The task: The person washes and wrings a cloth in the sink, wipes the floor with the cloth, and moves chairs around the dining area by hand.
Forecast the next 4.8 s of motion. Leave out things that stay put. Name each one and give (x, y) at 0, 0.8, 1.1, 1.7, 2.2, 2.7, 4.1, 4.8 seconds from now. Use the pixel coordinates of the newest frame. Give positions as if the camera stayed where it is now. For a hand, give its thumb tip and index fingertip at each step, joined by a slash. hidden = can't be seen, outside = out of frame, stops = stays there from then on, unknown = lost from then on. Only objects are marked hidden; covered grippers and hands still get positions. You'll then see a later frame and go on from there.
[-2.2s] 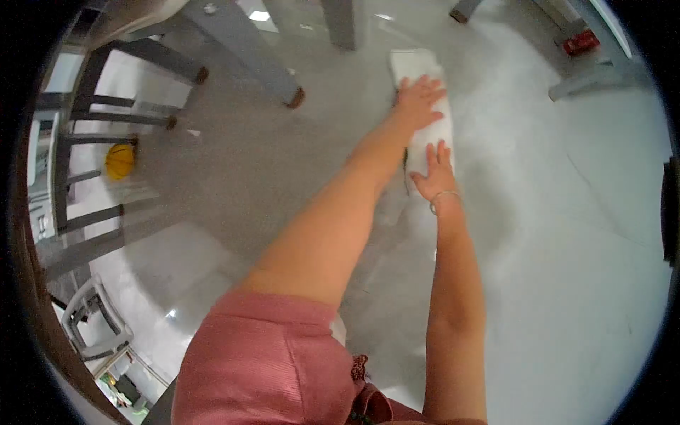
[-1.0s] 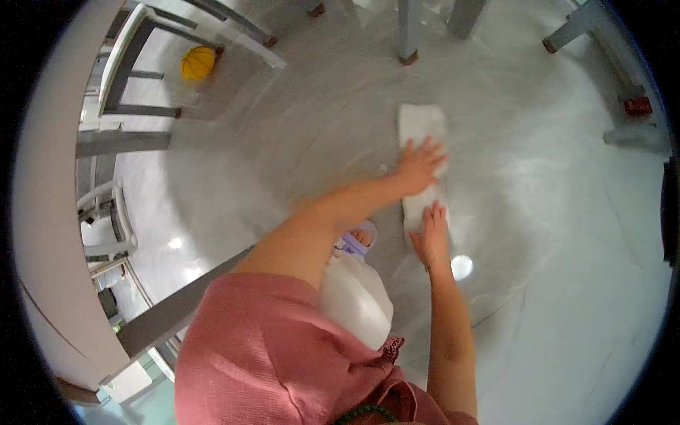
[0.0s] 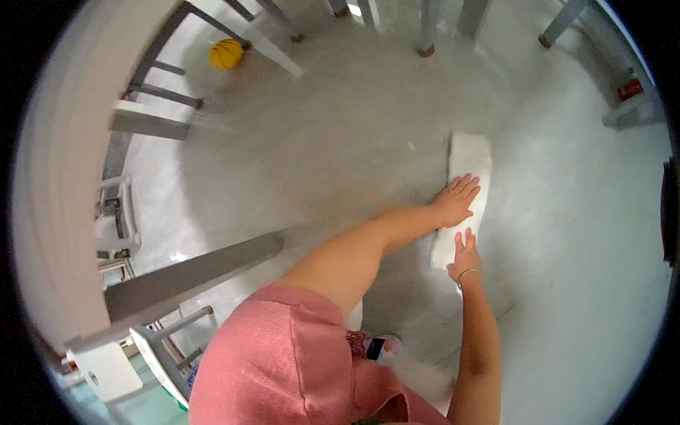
white cloth: (463, 200) (289, 134) (334, 119) (331, 210) (275, 168) (347, 233) (454, 163) (439, 99)
left hand: (469, 215)/(476, 190) (294, 130)/(282, 112) (348, 119)/(338, 95) (316, 240)/(334, 228) (289, 173)/(292, 150) (343, 267)/(358, 245) (456, 186)/(475, 176) (453, 113)/(461, 95)
right hand: (450, 266)/(461, 234) (300, 175)/(299, 148) (354, 158)/(356, 138) (293, 275)/(303, 251) (289, 218)/(287, 203) (304, 285)/(308, 264) (440, 215)/(464, 203) (439, 218)/(464, 204)

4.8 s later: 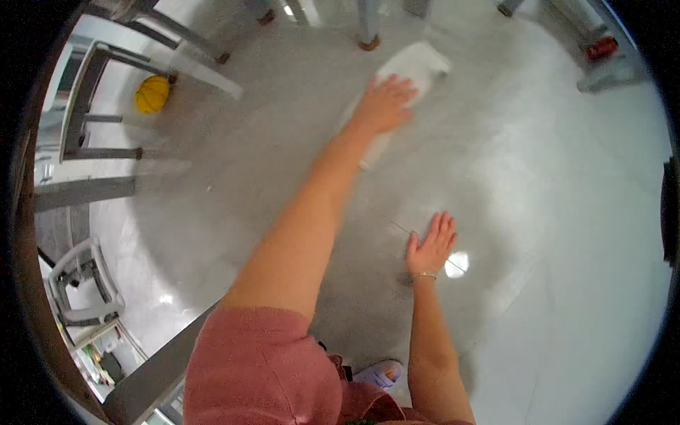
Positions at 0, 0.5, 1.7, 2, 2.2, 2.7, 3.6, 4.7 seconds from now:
white cloth: (391, 101) (251, 117) (396, 22) (360, 66) (307, 50) (215, 126) (211, 180) (333, 218)
left hand: (410, 114)/(417, 91) (271, 113)/(260, 95) (418, 17)/(406, 1) (373, 82)/(374, 62) (329, 38)/(330, 28) (220, 114)/(211, 104) (228, 179)/(221, 162) (338, 229)/(339, 219)

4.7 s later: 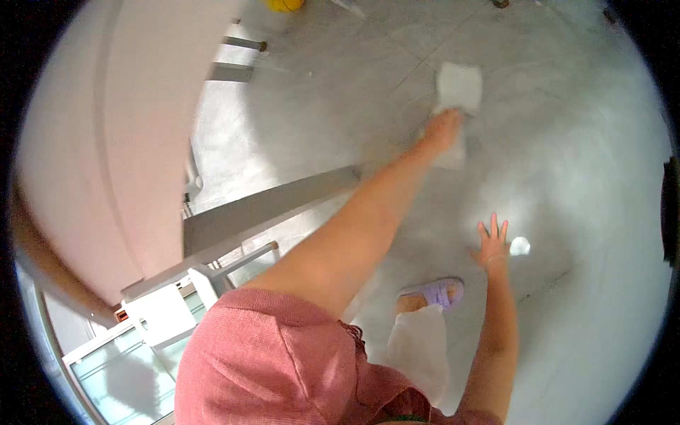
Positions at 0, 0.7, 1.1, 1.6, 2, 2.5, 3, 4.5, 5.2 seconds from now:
white cloth: (455, 112) (380, 390) (256, 424) (203, 374) (172, 290) (203, 232) (258, 181) (328, 82) (341, 27)
left hand: (458, 121)/(459, 115) (344, 418)/(364, 412) outside (152, 347)/(158, 351) (163, 250)/(178, 240) (192, 224)/(199, 224) (260, 163)/(273, 159) (325, 100)/(337, 94) (350, 38)/(353, 20)
right hand: (472, 250)/(484, 223) (399, 412)/(389, 379) outside/(277, 424) (201, 392)/(212, 377) (174, 310)/(180, 296) (194, 240)/(205, 234) (255, 200)/(267, 202) (305, 121)/(319, 126) (306, 123)/(321, 127)

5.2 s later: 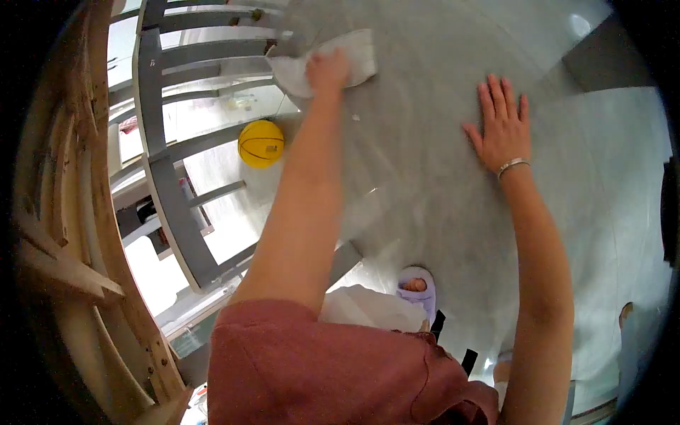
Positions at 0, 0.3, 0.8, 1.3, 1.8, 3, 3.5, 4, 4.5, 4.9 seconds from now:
white cloth: (324, 66) (382, 82) (343, 118) (497, 151) (365, 213) (325, 306) (329, 327) (294, 305) (278, 303) (273, 291)
left hand: (343, 52)/(319, 52) (418, 86)/(394, 57) (346, 107)/(341, 103) (520, 143)/(508, 104) (390, 229)/(400, 208) (393, 268)/(387, 253) (360, 302)/(369, 294) (315, 293)/(322, 283) (319, 290)/(316, 277) (314, 270)/(312, 258)
right hand: (473, 124)/(485, 83) (497, 129)/(501, 95) (544, 215)/(553, 175) (539, 212)/(547, 180) (546, 217)/(551, 188) (374, 275)/(350, 256) (385, 301)/(377, 277) (342, 303)/(333, 282) (347, 322)/(340, 306) (351, 330)/(349, 313)

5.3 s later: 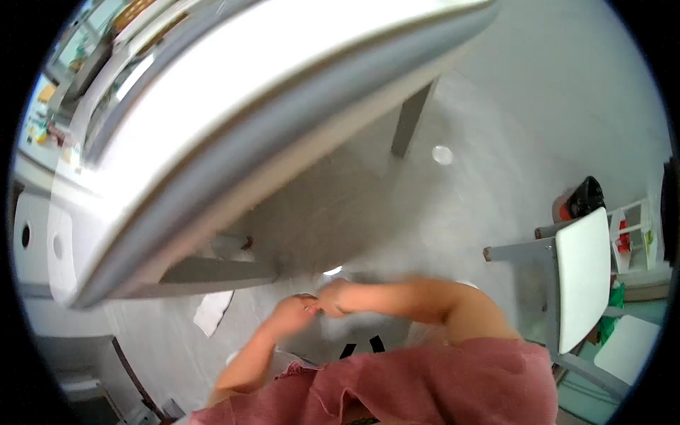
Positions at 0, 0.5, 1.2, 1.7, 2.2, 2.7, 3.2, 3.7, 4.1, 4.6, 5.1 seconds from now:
white and gray dining chair: (579, 292) (579, 292) (579, 292) (579, 292) (623, 304) (637, 176) (576, 30) outside outside hidden hidden
left hand: (318, 311)/(320, 299) (327, 332)/(332, 323) (478, 369)/(472, 351) unknown
right hand: (332, 310)/(338, 307) (378, 326)/(369, 311) (569, 380)/(562, 376) unknown

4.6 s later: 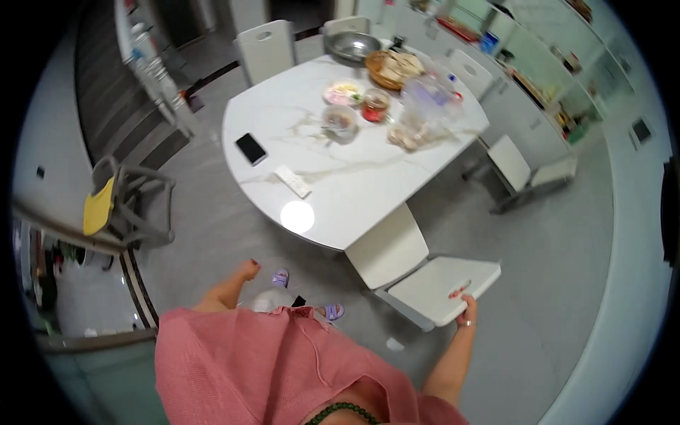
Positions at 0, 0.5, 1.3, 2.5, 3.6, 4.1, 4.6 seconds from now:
white and gray dining chair: (414, 271) (393, 278) stops
gray high chair with yellow tray: (125, 204) (125, 204) (125, 204) (125, 204) (120, 203) (121, 202) (115, 232)
left hand: (260, 265)/(257, 267) (221, 262)/(223, 261) (156, 234)/(158, 233) (140, 137)/(142, 138) (108, 212)/(112, 227) (108, 219)/(113, 228) (117, 250)/(120, 252)
right hand: (464, 296)/(461, 289) (378, 331)/(374, 334) (200, 197)/(205, 194) (204, 112)/(208, 114) (119, 149)/(122, 147) (106, 165)/(110, 164) (85, 195)/(87, 193)

